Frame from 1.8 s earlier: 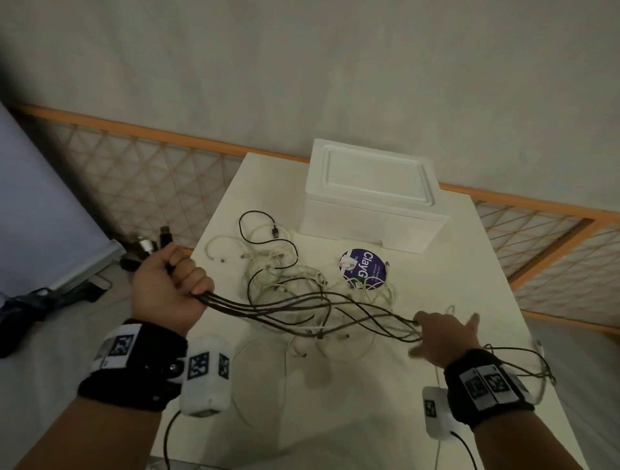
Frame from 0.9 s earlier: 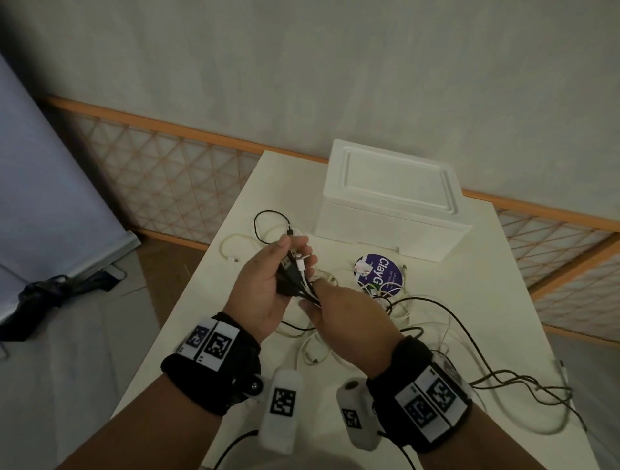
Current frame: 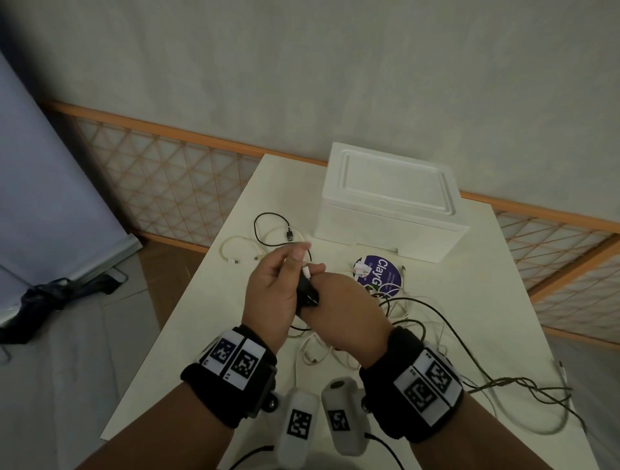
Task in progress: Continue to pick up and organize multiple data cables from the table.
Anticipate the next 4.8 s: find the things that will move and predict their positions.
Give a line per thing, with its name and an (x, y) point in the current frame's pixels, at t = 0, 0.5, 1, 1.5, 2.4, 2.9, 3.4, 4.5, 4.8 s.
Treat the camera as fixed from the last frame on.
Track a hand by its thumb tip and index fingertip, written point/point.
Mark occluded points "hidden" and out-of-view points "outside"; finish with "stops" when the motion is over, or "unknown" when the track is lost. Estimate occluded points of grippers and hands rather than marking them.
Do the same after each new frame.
bundle of black and white USB cables: (307, 293) (315, 298) (320, 294) (318, 305) (332, 333) (343, 359) (340, 406) (336, 386) (333, 355)
thin white cable: hidden hidden hidden hidden hidden (338, 315) (338, 315) (321, 320) (344, 312)
left hand: (299, 248)/(313, 254) (311, 265)/(324, 272) (341, 291)/(318, 266) (352, 303)/(351, 288) (258, 258)/(267, 297) (210, 279)/(225, 302) (262, 350)/(270, 367) (302, 311)/(322, 315) (252, 287)/(264, 290)
right hand: (296, 296)/(309, 305) (310, 293)/(301, 289) (313, 297)/(323, 309) (320, 321)/(301, 307) (384, 351)/(387, 347) (457, 372)/(487, 372) (415, 346)/(419, 339) (339, 334)/(340, 334) (409, 316)/(411, 319)

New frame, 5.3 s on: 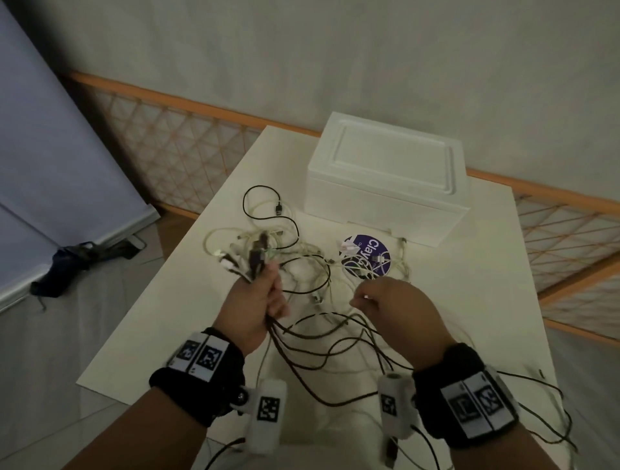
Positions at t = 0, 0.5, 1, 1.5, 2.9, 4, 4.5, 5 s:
bundle of black and white USB cables: (295, 347) (283, 341) (315, 354) (314, 350) (303, 347) (306, 323) (283, 343) (291, 314)
thin white cable: (334, 286) (317, 280) (346, 267) (346, 280) (408, 223) (449, 215) (444, 311) hidden
left hand: (277, 261)/(280, 283) (246, 259)/(237, 282) (336, 286)/(336, 287) (321, 266)/(327, 252) (262, 266)/(267, 281) (266, 248)/(266, 256) (246, 243)/(233, 266) (184, 210)/(206, 260)
right hand: (350, 299)/(356, 303) (367, 299)/(371, 301) (335, 275)/(338, 263) (356, 265)/(341, 263) (437, 251)/(425, 271) (522, 226)/(504, 243) (509, 323)/(527, 311) (352, 326)/(346, 315)

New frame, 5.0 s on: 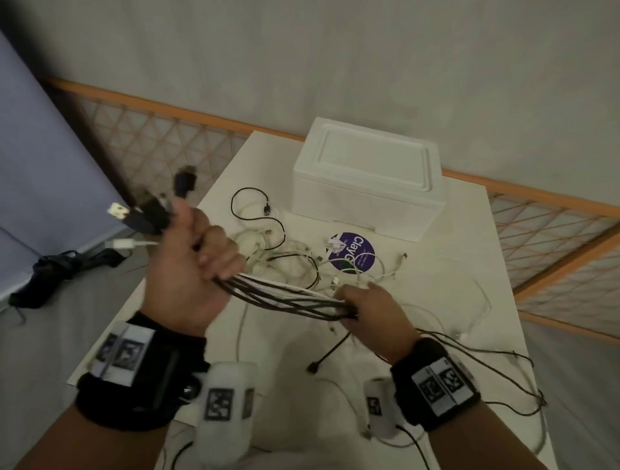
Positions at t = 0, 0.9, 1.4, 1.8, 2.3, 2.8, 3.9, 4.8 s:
bundle of black and white USB cables: (281, 298) (276, 312) (273, 343) (315, 341) (306, 305) (315, 324) (293, 320) (243, 325)
white charging cable: (373, 271) (373, 271) (393, 271) (354, 273) (343, 249) (335, 246) (353, 245) (365, 289)
left hand: (179, 200)/(201, 244) (180, 193)/(184, 239) (271, 245)/(267, 268) (330, 267)/(346, 276) (263, 217)/(271, 219) (321, 252)/(320, 249) (314, 232)/(322, 256) (215, 243)/(199, 253)
right hand: (339, 313)/(332, 303) (384, 358)/(374, 307) (393, 273)/(380, 255) (344, 272)/(336, 269) (372, 287)/(398, 308) (324, 264)/(320, 245) (357, 271)/(360, 282) (397, 286)/(401, 298)

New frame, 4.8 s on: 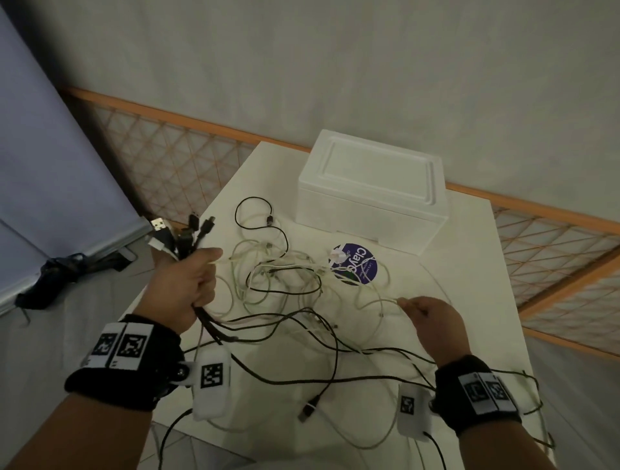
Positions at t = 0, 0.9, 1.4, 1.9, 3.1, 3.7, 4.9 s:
bundle of black and white USB cables: (242, 334) (198, 343) (228, 299) (271, 337) (289, 347) (287, 334) (264, 329)
white charging cable: (363, 302) (343, 318) hidden hidden hidden hidden hidden
white charging cable: hidden hidden hidden (316, 297) (309, 275) (289, 276) (326, 261)
left hand: (219, 252)/(202, 261) (191, 246)/(205, 272) (119, 171)/(123, 225) (175, 247)/(167, 277) (289, 273)/(296, 280) (261, 248)/(270, 255) (239, 243)/(246, 251)
right hand: (399, 299)/(402, 312) (386, 323)/(403, 321) (290, 331)/(285, 319) (357, 364)/(395, 364) (318, 282)/(313, 276) (316, 292)/(324, 303) (373, 277)/(373, 285)

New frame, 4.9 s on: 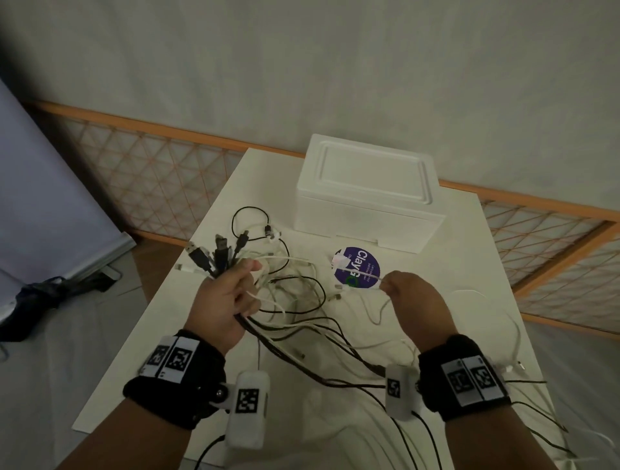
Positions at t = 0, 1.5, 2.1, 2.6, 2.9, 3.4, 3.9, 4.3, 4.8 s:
bundle of black and white USB cables: (286, 349) (290, 346) (289, 385) (267, 378) (270, 369) (307, 352) (300, 345) (305, 334) (298, 335)
thick off-white cable: (286, 286) (286, 286) (286, 286) (286, 286) (276, 283) (289, 271) (289, 301) (307, 269) (309, 197)
left hand: (251, 262)/(259, 269) (280, 277)/(271, 310) (204, 326)/(199, 353) (236, 307)/(222, 333) (249, 292)/(250, 312) (322, 284)/(320, 292) (291, 257)/(292, 278) (297, 252)/(307, 261) (309, 278)/(310, 272)
right hand: (385, 283)/(384, 290) (295, 368)/(299, 347) (344, 404)/(366, 392) (322, 319)/(304, 312) (323, 299)/(318, 298) (313, 268)/(306, 259) (319, 321)/(303, 324) (326, 275)/(323, 279) (338, 239)/(331, 243)

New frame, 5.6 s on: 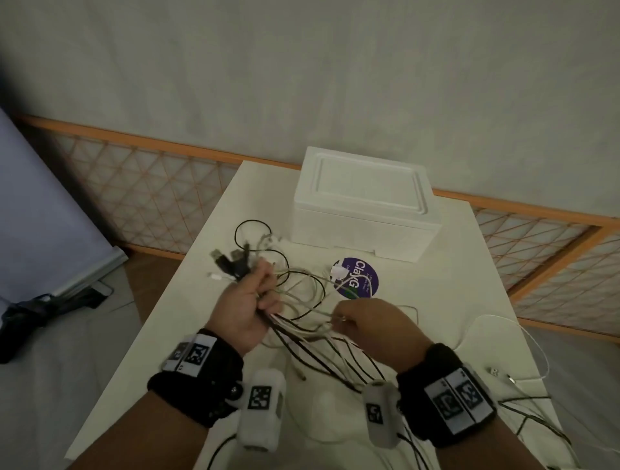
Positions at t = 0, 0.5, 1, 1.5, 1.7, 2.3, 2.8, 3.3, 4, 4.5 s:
bundle of black and white USB cables: (300, 347) (284, 356) (307, 341) (305, 342) (289, 349) (304, 340) (307, 344) (311, 331) (301, 343) (300, 354)
thick off-white cable: (310, 325) (317, 296) (287, 256) (288, 275) (377, 276) (363, 268) (349, 248) (356, 291) (351, 259) (402, 290)
left hand: (263, 259)/(270, 272) (278, 272)/(285, 282) (310, 263)/(317, 257) (314, 266)/(310, 276) (286, 274)/(282, 284) (286, 258)/(289, 257) (290, 269)/(293, 268) (326, 268)/(306, 231) (316, 299)/(315, 275) (273, 276)/(267, 291)
right hand: (332, 320)/(335, 323) (330, 290)/(322, 292) (312, 298)/(307, 294) (343, 250)/(327, 247) (394, 220)/(386, 214) (386, 225)/(379, 221) (401, 225)/(392, 211) (325, 275)/(327, 246) (368, 241)/(354, 249) (457, 271)/(468, 272)

